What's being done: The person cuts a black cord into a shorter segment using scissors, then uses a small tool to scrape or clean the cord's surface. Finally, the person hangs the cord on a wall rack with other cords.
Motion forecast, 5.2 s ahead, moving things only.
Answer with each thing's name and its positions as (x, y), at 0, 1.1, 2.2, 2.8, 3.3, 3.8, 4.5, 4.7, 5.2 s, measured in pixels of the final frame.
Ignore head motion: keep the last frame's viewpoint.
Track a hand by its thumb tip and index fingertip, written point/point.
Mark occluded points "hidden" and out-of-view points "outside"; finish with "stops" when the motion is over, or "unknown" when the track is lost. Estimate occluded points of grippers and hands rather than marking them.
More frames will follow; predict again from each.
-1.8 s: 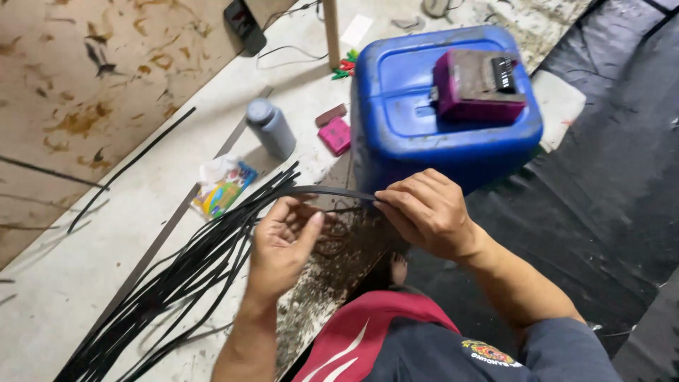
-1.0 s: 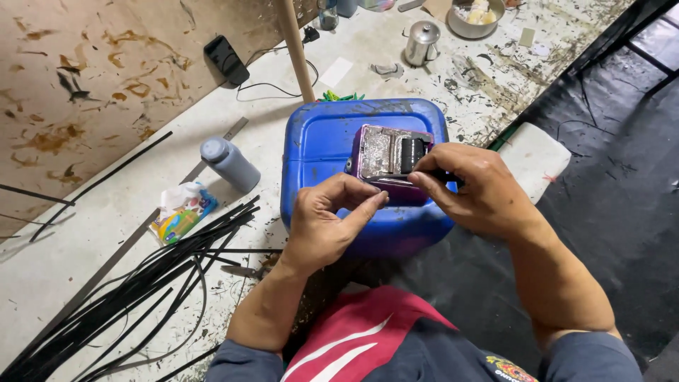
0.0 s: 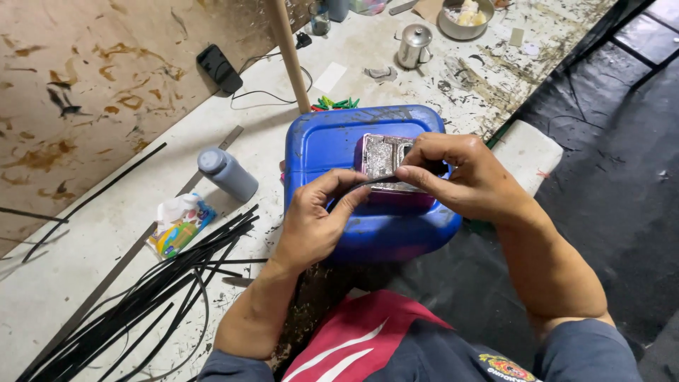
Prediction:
flat black cord strip: (380, 178) (394, 162) (391, 159) (420, 162) (417, 162) (410, 159) (422, 161) (409, 160) (428, 164)
left hand: (366, 186)/(370, 177) (376, 164)/(375, 170) (369, 163)/(368, 160) (402, 164)/(399, 162) stops
right hand: (397, 171)/(404, 181) (412, 160)/(411, 161) (409, 156)/(413, 157) (436, 165)/(440, 162) (433, 159)/(439, 161) (414, 155)/(420, 157) (436, 158)/(442, 157) (412, 154)/(419, 157) (450, 162)/(457, 159)

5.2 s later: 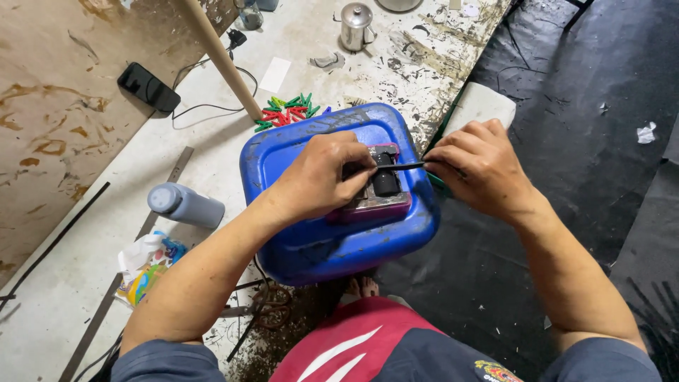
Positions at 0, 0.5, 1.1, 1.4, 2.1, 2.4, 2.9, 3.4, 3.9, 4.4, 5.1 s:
flat black cord strip: (401, 167) (394, 165) (382, 165) (400, 164) (399, 166) (378, 166) (394, 166) (399, 165) (380, 167) stops
right hand: (422, 160)/(429, 156) (415, 158)/(420, 156) (387, 162)/(394, 161) (428, 159)/(433, 155) (424, 161)/(430, 156) (383, 162)/(389, 161) (413, 161)/(417, 156) (424, 161)/(430, 157) (386, 162)/(394, 160) (386, 162)/(392, 161) (380, 163)/(387, 162)

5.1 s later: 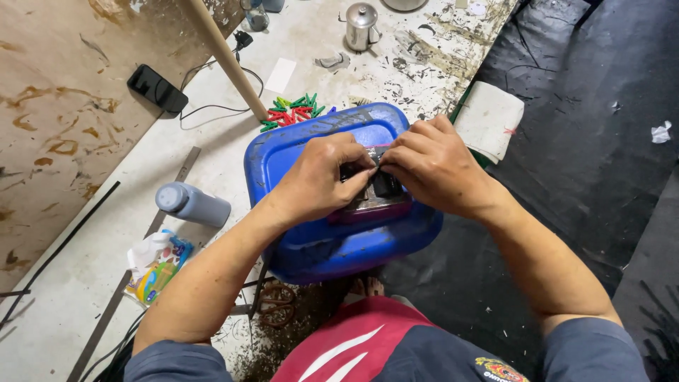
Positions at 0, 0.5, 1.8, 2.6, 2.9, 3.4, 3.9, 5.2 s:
flat black cord strip: (379, 167) (389, 166) (387, 168) (379, 167) (396, 165) (394, 165) (396, 164) (450, 266)
left hand: (369, 173)/(371, 170) (369, 174)/(372, 170) (370, 176)/(371, 170) (369, 176)/(370, 170) (366, 177)/(367, 173) (367, 179)/(370, 176) (363, 177)/(379, 166) (449, 265)/(447, 280)
right hand: (382, 162)/(388, 161) (399, 161)/(405, 157) (396, 163)/(401, 162) (381, 165)/(389, 161) (415, 158)/(420, 155) (405, 160)/(412, 159) (410, 156)/(415, 159) (460, 282)/(462, 274)

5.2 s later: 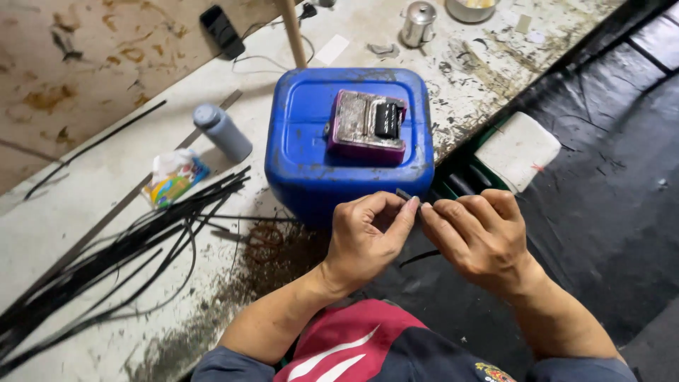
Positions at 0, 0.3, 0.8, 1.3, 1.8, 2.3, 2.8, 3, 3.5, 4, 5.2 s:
flat black cord strip: (416, 202) (406, 275) outside outside outside outside outside outside outside outside hidden
left hand: (415, 201)/(411, 216) (395, 274)/(402, 286) outside outside outside outside outside outside outside outside outside
right hand: (419, 213)/(425, 212) (412, 287)/(411, 281) outside outside outside outside outside outside outside outside unknown

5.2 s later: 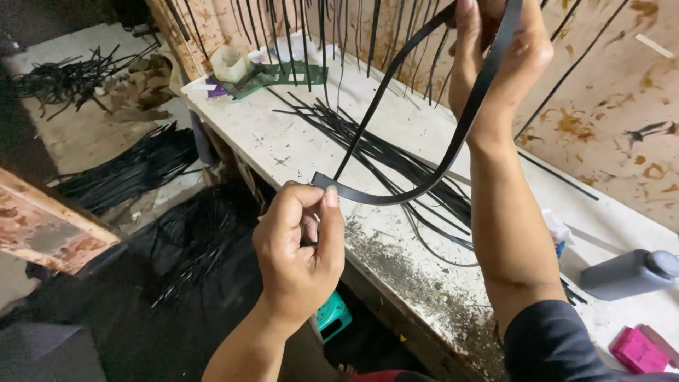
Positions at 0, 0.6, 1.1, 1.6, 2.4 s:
flat black cord strip: (483, 85) outside outside outside outside
left hand: (329, 197)/(325, 217) (351, 105)/(348, 118) outside outside outside
right hand: outside/(466, 8) outside outside outside outside

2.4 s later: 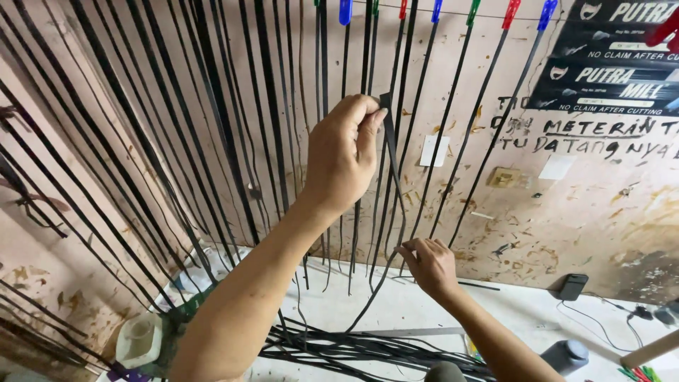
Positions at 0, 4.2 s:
flat black cord strip: (402, 218) (321, 130)
left hand: (378, 114)/(381, 123) (334, 174)/(324, 141)
right hand: (400, 248)/(406, 249) (393, 49)/(390, 32)

